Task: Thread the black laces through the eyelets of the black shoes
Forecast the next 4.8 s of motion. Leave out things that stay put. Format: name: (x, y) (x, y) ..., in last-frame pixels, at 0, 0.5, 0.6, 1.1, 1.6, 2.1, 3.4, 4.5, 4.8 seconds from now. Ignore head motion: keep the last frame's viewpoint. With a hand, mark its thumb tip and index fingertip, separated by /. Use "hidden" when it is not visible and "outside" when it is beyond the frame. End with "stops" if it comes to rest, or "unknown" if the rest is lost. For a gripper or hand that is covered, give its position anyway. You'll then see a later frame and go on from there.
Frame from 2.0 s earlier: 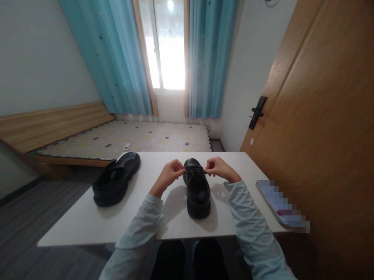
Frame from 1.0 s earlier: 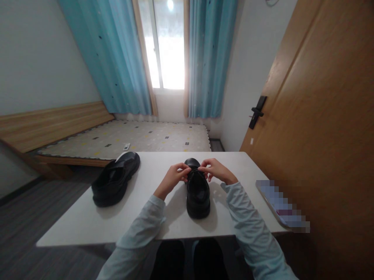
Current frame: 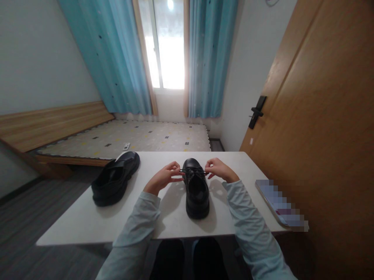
left hand: (184, 169)/(178, 171) (184, 171)/(178, 172) (184, 171)/(179, 172) (185, 168)/(184, 169) (192, 171)/(190, 168) (191, 174)/(189, 172) (182, 178)/(184, 177) (187, 169)/(184, 173) (184, 170)/(181, 174)
right hand: (204, 172)/(207, 172) (206, 175)/(208, 174) (207, 175)/(208, 174) (204, 169)/(205, 169) (193, 171)/(196, 171) (197, 171)/(199, 172) (205, 180)/(209, 179) (203, 172)/(204, 173) (205, 172)/(207, 174)

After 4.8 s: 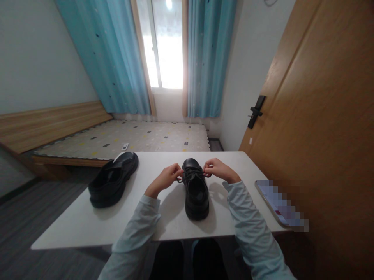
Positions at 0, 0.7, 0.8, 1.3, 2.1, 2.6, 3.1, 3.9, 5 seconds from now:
black shoelace: (193, 172) (194, 174) (194, 174) (193, 172) (197, 172) (199, 171) (197, 171) (198, 171) (196, 183)
left hand: (184, 170)/(180, 175) (182, 174)/(177, 177) (181, 174)/(176, 177) (184, 170)/(180, 173) (192, 181)/(198, 181) (198, 180)/(198, 181) (198, 177)/(197, 176) (195, 184)/(196, 186) (197, 192)/(203, 194)
right hand: (205, 172)/(207, 174) (206, 177)/(208, 177) (206, 177)/(208, 177) (204, 171)/(205, 171) (201, 181)/(193, 169) (203, 181)/(193, 170) (201, 180)/(192, 170) (199, 181)/(191, 168) (188, 184)/(187, 168)

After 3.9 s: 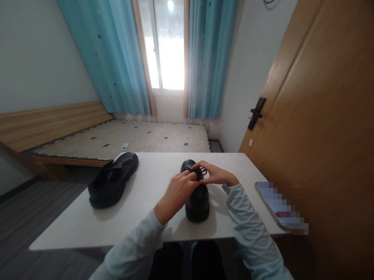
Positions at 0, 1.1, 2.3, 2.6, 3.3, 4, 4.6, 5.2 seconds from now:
black shoelace: (198, 173) (197, 186) (189, 165) (188, 163) (189, 164) (192, 167) stops
left hand: (196, 186)/(197, 188) (198, 195)/(204, 197) (185, 149)/(184, 150) (180, 151)/(180, 152) (184, 155)/(184, 153) (192, 163)/(190, 162) (193, 167)/(191, 168) (195, 175)/(194, 176)
right hand: (200, 183)/(192, 170) (189, 186)/(188, 170) (196, 178)/(194, 174) (190, 177)/(193, 176) (192, 172)/(191, 177) (192, 168)/(194, 169) (194, 165)/(198, 165) (193, 167)/(197, 165)

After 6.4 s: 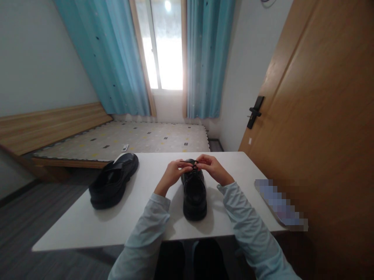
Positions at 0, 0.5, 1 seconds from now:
left hand: (192, 168)/(193, 167) (187, 158)/(189, 164) (184, 157)/(188, 163)
right hand: (196, 166)/(197, 165) (200, 162)/(199, 162) (205, 160)/(204, 161)

